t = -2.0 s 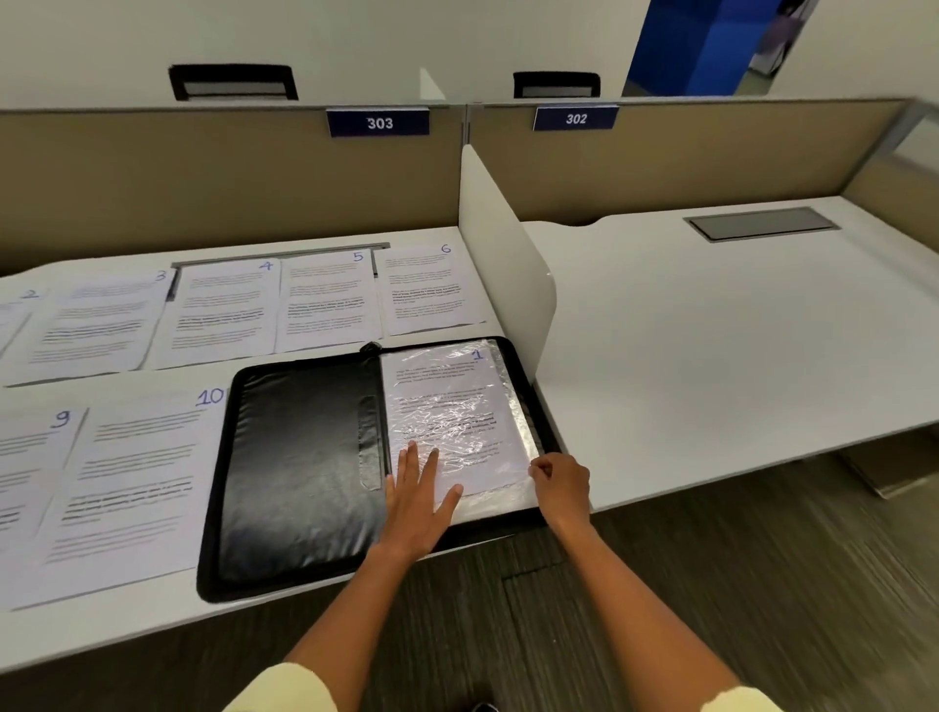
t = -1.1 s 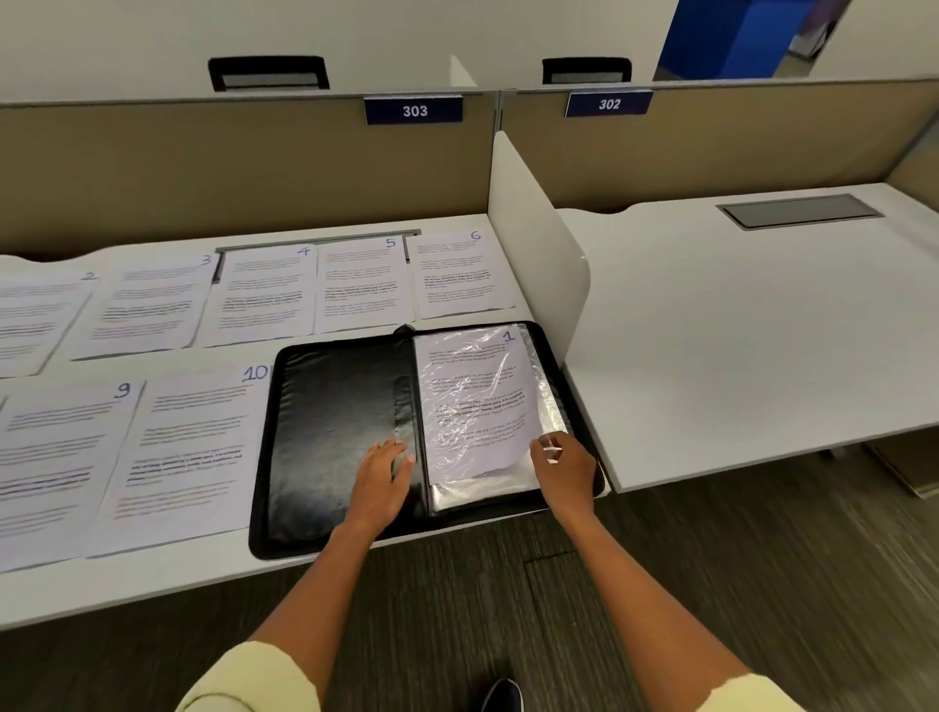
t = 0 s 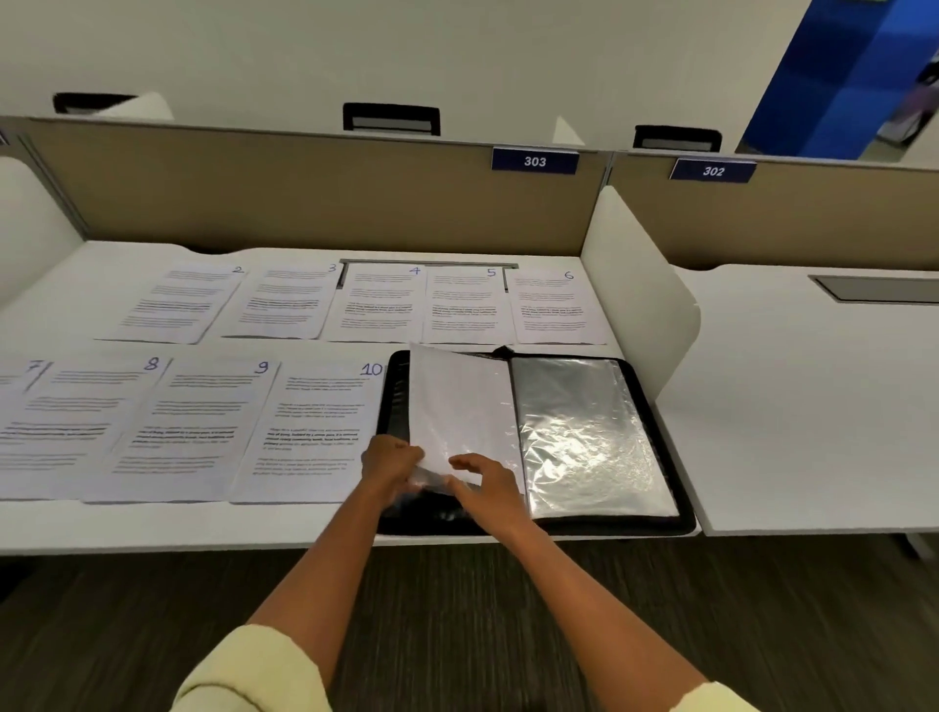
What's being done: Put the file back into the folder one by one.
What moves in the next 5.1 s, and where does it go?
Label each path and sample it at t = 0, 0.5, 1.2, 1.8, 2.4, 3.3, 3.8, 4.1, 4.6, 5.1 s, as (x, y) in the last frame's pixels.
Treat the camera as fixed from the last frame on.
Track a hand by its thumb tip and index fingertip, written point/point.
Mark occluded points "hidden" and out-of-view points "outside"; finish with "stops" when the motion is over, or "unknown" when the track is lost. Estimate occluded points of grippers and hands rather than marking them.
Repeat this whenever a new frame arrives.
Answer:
plastic sleeve containing sheet 1: (464, 418) (462, 433) (461, 436) (503, 436) stops
printed sheet numbered 2: (176, 304) (176, 304) (176, 304) (176, 304) (176, 304) (176, 304) (176, 304) (176, 304) (178, 300) (182, 283)
left hand: (422, 452)/(415, 455) (394, 491)/(392, 500) (443, 461)/(433, 437) (364, 405)/(343, 387) (210, 349)/(194, 337) (162, 308)/(149, 293) (167, 313)/(154, 299) (167, 313)/(154, 299) (167, 315)/(154, 300) (149, 294)/(126, 288)
right hand: (447, 479)/(449, 460) (487, 515)/(505, 489) (479, 453)/(489, 447) (396, 380)/(413, 356) (256, 343)/(281, 313) (186, 291)/(220, 276) (207, 292)/(233, 275) (210, 283)/(236, 264) (213, 275)/(245, 254) (219, 255)/(227, 259)

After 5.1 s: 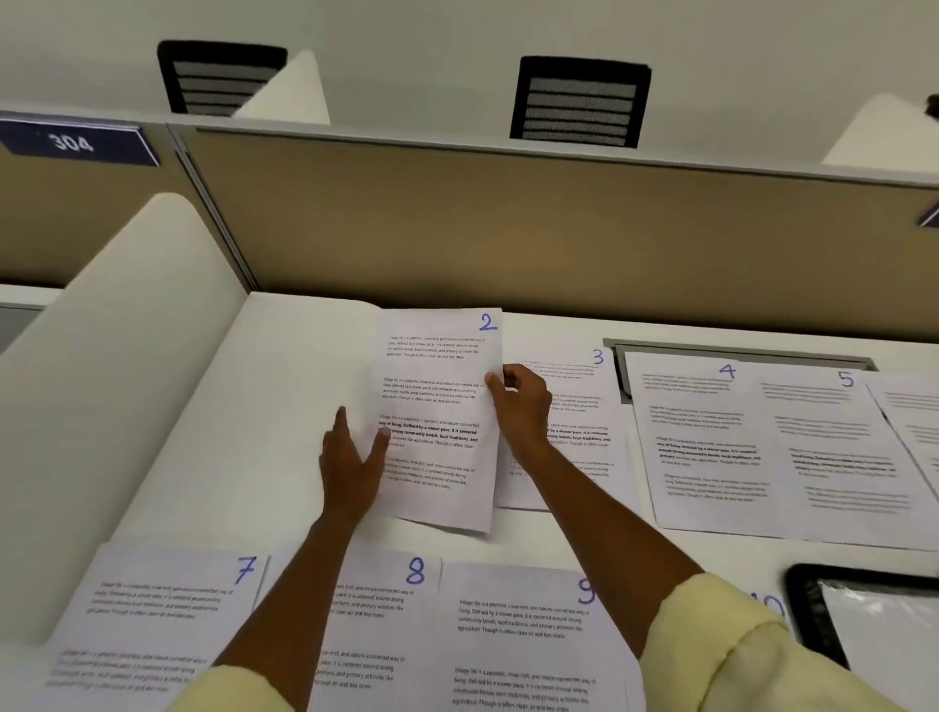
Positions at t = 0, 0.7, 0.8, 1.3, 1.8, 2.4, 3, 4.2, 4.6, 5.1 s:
printed sheet numbered 2: (436, 417) (585, 514) (623, 546) (828, 703) outside outside outside outside outside outside
left hand: (386, 432)/(343, 410) (516, 526)/(506, 523) (545, 552)/(536, 553) (735, 707)/(718, 704) outside outside outside outside outside outside
right hand: (493, 375)/(496, 375) (665, 461)/(665, 464) (700, 492)/(701, 495) (916, 662)/(906, 663) outside outside outside outside outside outside

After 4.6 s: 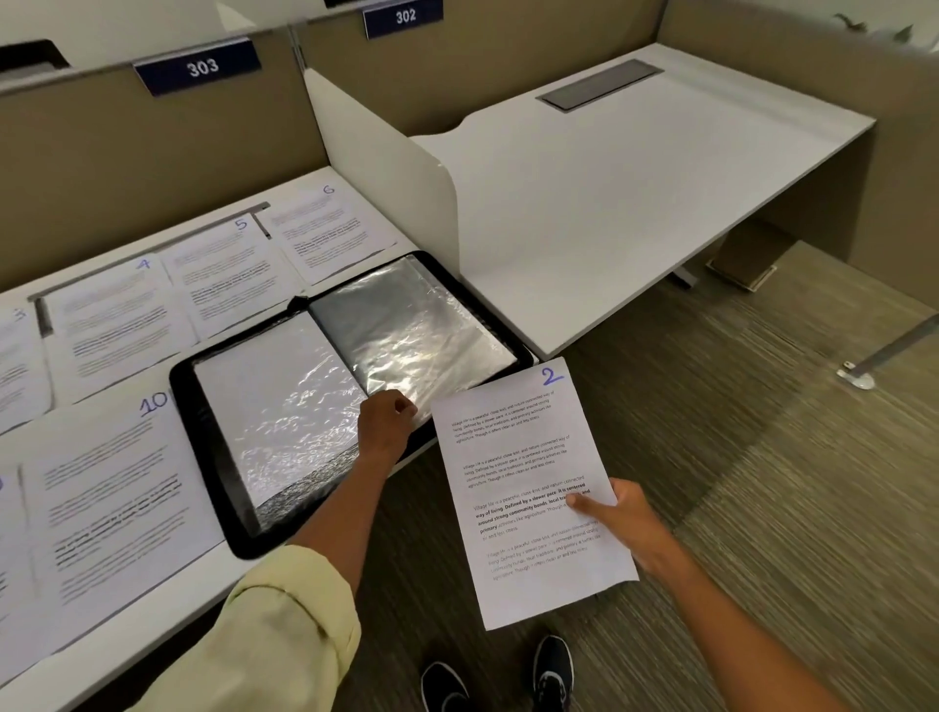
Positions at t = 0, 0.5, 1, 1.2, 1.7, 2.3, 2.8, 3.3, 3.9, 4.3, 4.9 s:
printed sheet numbered 2: (531, 490) (533, 498) (535, 511) (532, 508) (530, 509) (528, 508) (526, 507) (515, 486) (503, 496) (478, 484) (488, 480)
left hand: (408, 410)/(411, 415) (407, 413)/(410, 408) (423, 411)/(421, 414) (407, 406)/(415, 413) (406, 413)/(407, 414) (405, 402)/(411, 403) (421, 390)/(411, 409) (416, 394)/(418, 392) (427, 401)/(429, 400) (425, 401)/(429, 405) (426, 395)/(435, 386)
right hand: (567, 503)/(567, 492) (571, 510)/(572, 501) (574, 521)/(574, 512) (570, 519)/(571, 510) (566, 519)/(567, 511) (565, 520)/(567, 509) (564, 521)/(565, 510) (549, 506)/(553, 500) (539, 505)/(541, 498) (508, 492)/(514, 482) (514, 416)/(507, 404)

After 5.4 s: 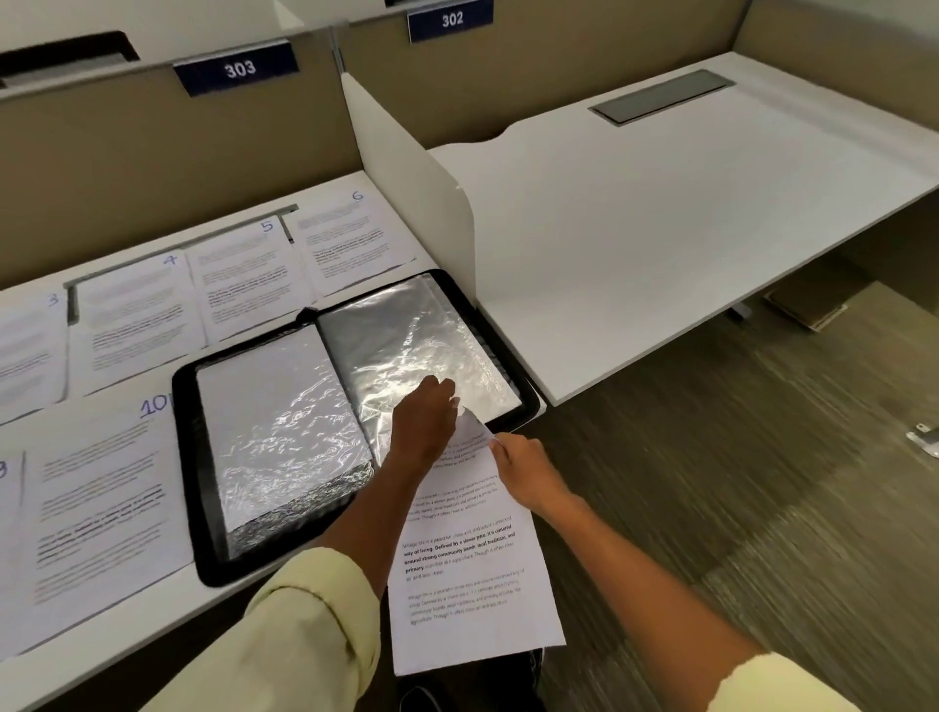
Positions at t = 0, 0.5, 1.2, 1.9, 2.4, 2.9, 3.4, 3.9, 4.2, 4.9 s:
printed sheet numbered 2: (467, 531) (471, 526) (482, 517) (481, 510) (479, 508) (476, 508) (476, 497) (457, 462) (451, 452) (429, 416)
left hand: (451, 400)/(446, 400) (470, 398)/(465, 396) (453, 439)/(444, 399) (448, 438)/(442, 394) (431, 447)/(419, 411) (435, 442)/(425, 407) (430, 437)/(430, 434) (429, 435)/(432, 434) (432, 434)/(433, 435) (399, 439)/(389, 412)
right hand: (491, 442)/(488, 467) (495, 444)/(498, 456) (503, 424)/(504, 451) (494, 413)/(502, 439) (520, 503)/(533, 504) (538, 555)/(543, 542) (521, 549)/(529, 535) (489, 512)/(500, 498) (490, 514)/(497, 504) (478, 472)/(481, 471)

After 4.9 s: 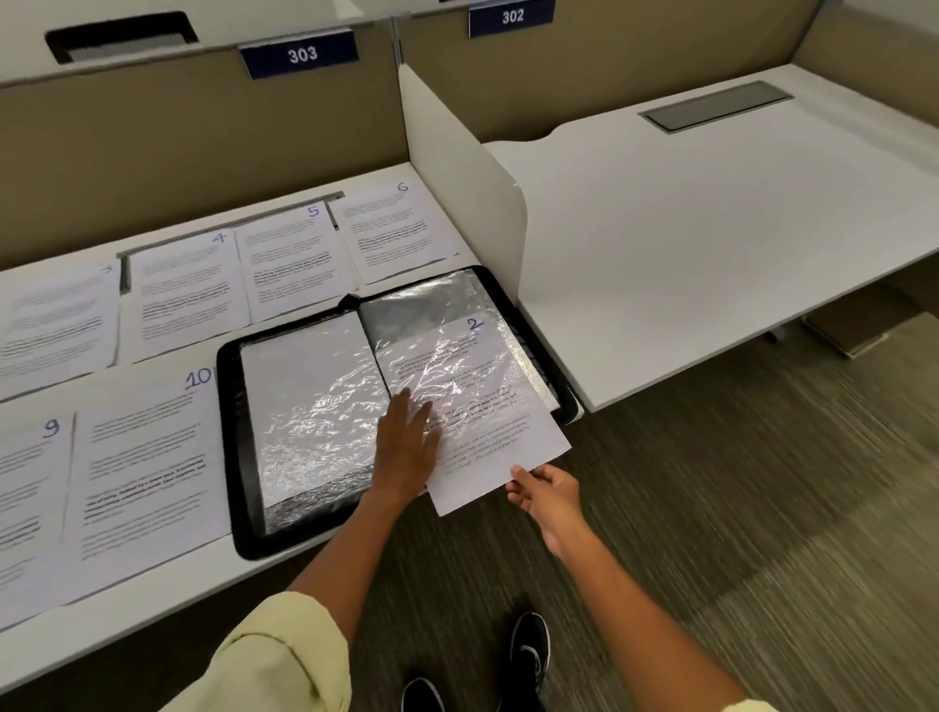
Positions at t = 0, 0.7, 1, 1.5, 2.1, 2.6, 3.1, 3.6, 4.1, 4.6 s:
printed sheet numbered 2: (468, 411) (460, 388) (458, 380) (457, 374) (445, 356) (445, 357) (448, 355) (423, 346) (346, 325) (321, 397)
clear plastic sleeve: (452, 360) (452, 360) (452, 360) (452, 360) (452, 360) (451, 361) (457, 363) (431, 363) (349, 338) (321, 404)
left hand: (436, 431)/(427, 404) (422, 442)/(407, 407) (422, 442)/(410, 407) (420, 443)/(405, 404) (422, 443)/(406, 404) (423, 445)/(407, 405) (419, 437)/(410, 406) (381, 360)/(403, 382) (348, 364)/(337, 390) (271, 458)/(258, 457)
right hand: (513, 472)/(516, 471) (499, 446)/(503, 447) (492, 432)/(499, 435) (483, 429)/(488, 432) (471, 408)/(474, 410) (496, 405)/(501, 406) (521, 392)/(524, 398) (444, 368)/(464, 348) (332, 433)/(330, 421) (348, 440)/(348, 420)

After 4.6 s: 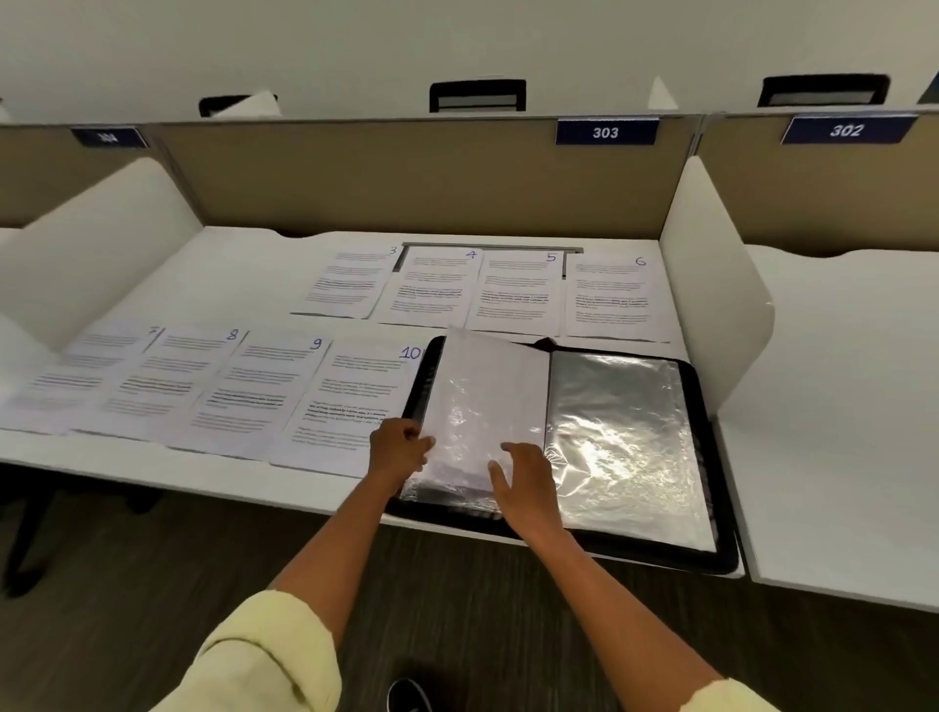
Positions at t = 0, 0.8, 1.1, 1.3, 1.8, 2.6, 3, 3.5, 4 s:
printed sheet numbered 2: (486, 411) (495, 421) (501, 419) (525, 406) stops
clear plastic sleeve: (484, 418) (494, 429) (500, 429) (521, 423) stops
left hand: (433, 441)/(425, 436) (422, 478)/(415, 443) (421, 475)/(425, 439) (411, 454)/(414, 428) (336, 395)/(322, 363) (311, 331)/(303, 316) (310, 298)/(306, 285) (323, 301)/(316, 283) (324, 301)/(315, 281)
right hand: (494, 460)/(501, 444) (505, 487)/(506, 483) (498, 478)/(508, 475) (469, 459)/(496, 440) (361, 396)/(387, 360) (337, 331)/(362, 308) (336, 306)/(365, 293) (351, 276)/(378, 264) (369, 260)/(391, 247)

